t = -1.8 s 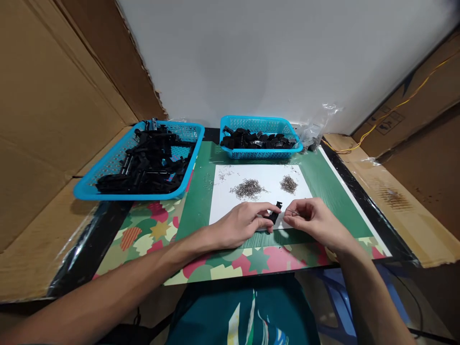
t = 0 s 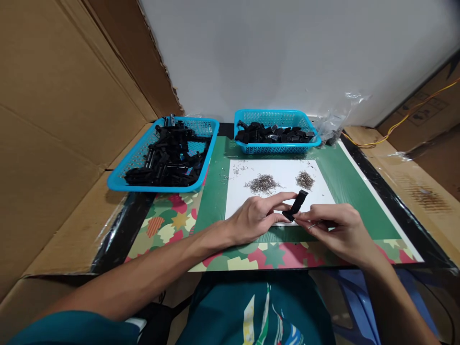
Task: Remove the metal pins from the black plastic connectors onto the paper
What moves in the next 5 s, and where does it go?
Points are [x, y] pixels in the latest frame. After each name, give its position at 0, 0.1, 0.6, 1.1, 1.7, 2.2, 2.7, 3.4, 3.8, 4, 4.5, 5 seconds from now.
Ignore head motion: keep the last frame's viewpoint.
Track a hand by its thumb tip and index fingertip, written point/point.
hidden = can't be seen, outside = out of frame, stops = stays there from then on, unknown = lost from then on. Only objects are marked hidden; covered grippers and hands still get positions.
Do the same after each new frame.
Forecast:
black plastic connector: [295, 206] [294, 205] [299, 206] [288, 203] [290, 204] [285, 203] [285, 203] [283, 203] [288, 202] [282, 194] [263, 170] [263, 172]
thin metal pick tool: hidden hidden hidden hidden [311, 184] [304, 186] [296, 189] [294, 189] [324, 173] [324, 172] [282, 183] [282, 184]
left hand: [285, 218]/[296, 194] [284, 216]/[296, 195] [290, 213]/[307, 208] [286, 208]/[285, 203] [280, 209]/[282, 206] [281, 208]/[280, 205] [280, 207]/[279, 204] [282, 205]/[278, 207] [281, 206]/[282, 203] [276, 203]/[277, 198] [261, 175]/[257, 171] [269, 182]/[259, 175]
right hand: [301, 221]/[296, 226] [301, 220]/[296, 225] [302, 210]/[295, 214] [296, 206]/[292, 205] [299, 184]/[300, 202] [293, 196]/[293, 200] [290, 196]/[289, 200] [290, 198]/[290, 203] [318, 171]/[317, 178] [320, 170]/[315, 181] [284, 180]/[285, 184] [286, 185]/[283, 189]

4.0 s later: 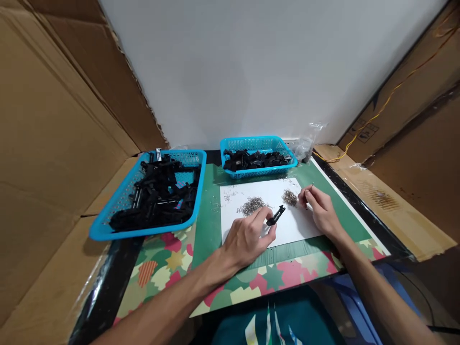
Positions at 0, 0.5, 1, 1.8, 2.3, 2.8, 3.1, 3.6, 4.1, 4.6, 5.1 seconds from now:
black plastic connector: [276, 216] [257, 197] [257, 198] [266, 205] [271, 209] [273, 214] [275, 214] [275, 214] [285, 220] [268, 212] [275, 210]
thin metal pick tool: [308, 191] [274, 204] [274, 204] [277, 208] [299, 204] [294, 210] [295, 209] [301, 212] hidden hidden hidden
left hand: [272, 225]/[272, 220] [256, 201]/[252, 198] [263, 206]/[253, 201] unknown
right hand: [304, 189]/[302, 199] [275, 202]/[277, 204] [278, 205]/[276, 209] [280, 209]/[277, 213] [302, 203]/[303, 205] [298, 207]/[298, 210] [296, 206]/[299, 208] [299, 211]/[301, 212] [288, 231]/[291, 230] [282, 222]/[278, 220] [291, 215]/[293, 217]

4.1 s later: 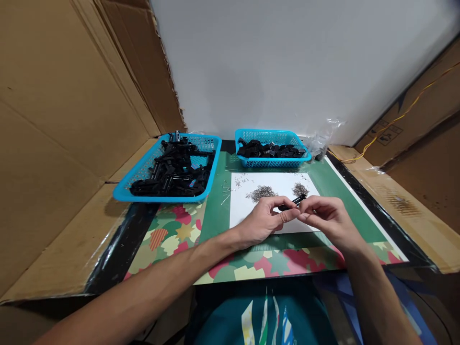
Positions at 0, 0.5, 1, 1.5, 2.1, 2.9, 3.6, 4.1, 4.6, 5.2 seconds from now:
black plastic connector: [294, 202] [277, 195] [283, 195] [289, 212] [290, 212] [290, 213] [292, 214] [292, 214] [291, 214] [295, 200]
thin metal pick tool: hidden hidden hidden hidden [304, 207] [314, 191] [310, 192] [308, 196] [311, 195] [318, 194]
left hand: [303, 211]/[296, 215] [292, 199]/[282, 207] [288, 204]/[290, 196] [292, 216]/[294, 221] [293, 217]/[293, 222] [295, 219]/[293, 222] [294, 223]/[296, 217] [294, 222]/[295, 218] [294, 222]/[296, 216] [293, 203]/[299, 194]
right hand: [296, 213]/[298, 215] [291, 206]/[286, 206] [300, 200]/[302, 205] [300, 205]/[301, 210] [299, 209]/[299, 212] [305, 193]/[298, 199] [296, 199]/[304, 200] [296, 202]/[304, 205] [297, 199]/[303, 204] [310, 194]/[307, 200]

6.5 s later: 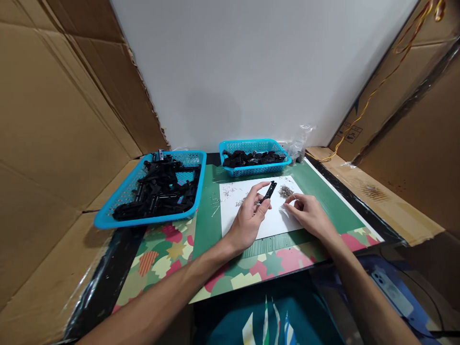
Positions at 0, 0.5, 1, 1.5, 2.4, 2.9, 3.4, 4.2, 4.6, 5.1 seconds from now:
black plastic connector: [268, 194] [264, 197] [274, 201] [271, 200] [270, 201] [278, 216] [281, 221] [280, 219] stops
left hand: [272, 200]/[272, 186] [271, 202]/[278, 206] [280, 205]/[277, 216] [282, 204]/[281, 212] [281, 207]/[278, 212] [284, 220]/[284, 214] [290, 230]/[287, 223] [289, 226]/[287, 225] stops
right hand: [284, 204]/[286, 208] [276, 209]/[280, 213] [276, 211]/[276, 210] [284, 199]/[291, 209] [280, 207]/[282, 215] [292, 207]/[294, 214] [289, 213]/[291, 220] stops

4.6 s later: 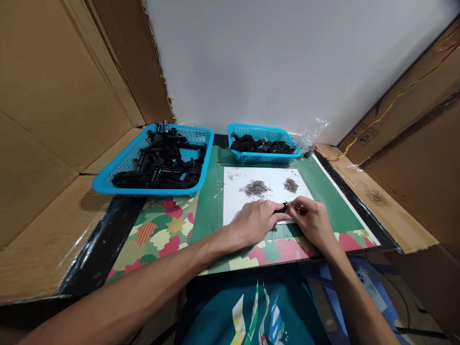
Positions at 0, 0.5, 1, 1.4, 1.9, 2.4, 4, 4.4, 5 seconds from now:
thin metal pick tool: hidden hidden hidden hidden [301, 197] [302, 194] [297, 197] [299, 198] [293, 204]
left hand: [288, 214]/[287, 218] [290, 214]/[285, 218] [289, 215]/[286, 218] [289, 217]/[287, 209] [289, 218]/[287, 211] [289, 219]/[287, 212] [265, 136]/[250, 139] [246, 122]/[236, 132] [187, 158]/[189, 152]
right hand: [289, 205]/[292, 214] [290, 205]/[290, 213] [289, 205]/[289, 214] [308, 192]/[298, 195] [294, 195]/[295, 203] [293, 201]/[292, 205] [288, 202]/[283, 210] [292, 203]/[288, 213] [286, 212]/[284, 221]

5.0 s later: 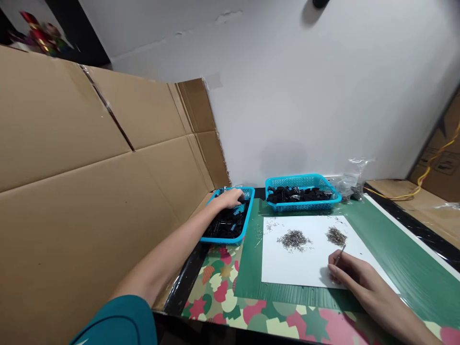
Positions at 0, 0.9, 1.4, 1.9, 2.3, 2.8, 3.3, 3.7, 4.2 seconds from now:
black plastic connector: hidden [236, 182] [282, 201] [321, 268] [305, 254] [311, 248] [310, 245] [316, 242] [319, 246]
thin metal pick tool: [339, 256] [312, 233] [318, 234] [344, 234] [344, 238] [340, 252] [340, 253] [339, 278] [335, 281]
left hand: [242, 206]/[244, 201] [234, 177]/[233, 185] [285, 197]/[276, 196] [323, 259]/[321, 254] [320, 237]/[318, 244] [327, 250]/[330, 257] [326, 247]/[327, 253] [321, 240]/[318, 216] [326, 245]/[336, 245]
right hand: [329, 264]/[334, 276] [313, 241]/[315, 243] [319, 240]/[325, 248] [336, 241]/[340, 245] [334, 242]/[332, 245] [324, 251]/[329, 256] [324, 250]/[327, 251] [333, 262]/[329, 265] [333, 265]/[330, 276]

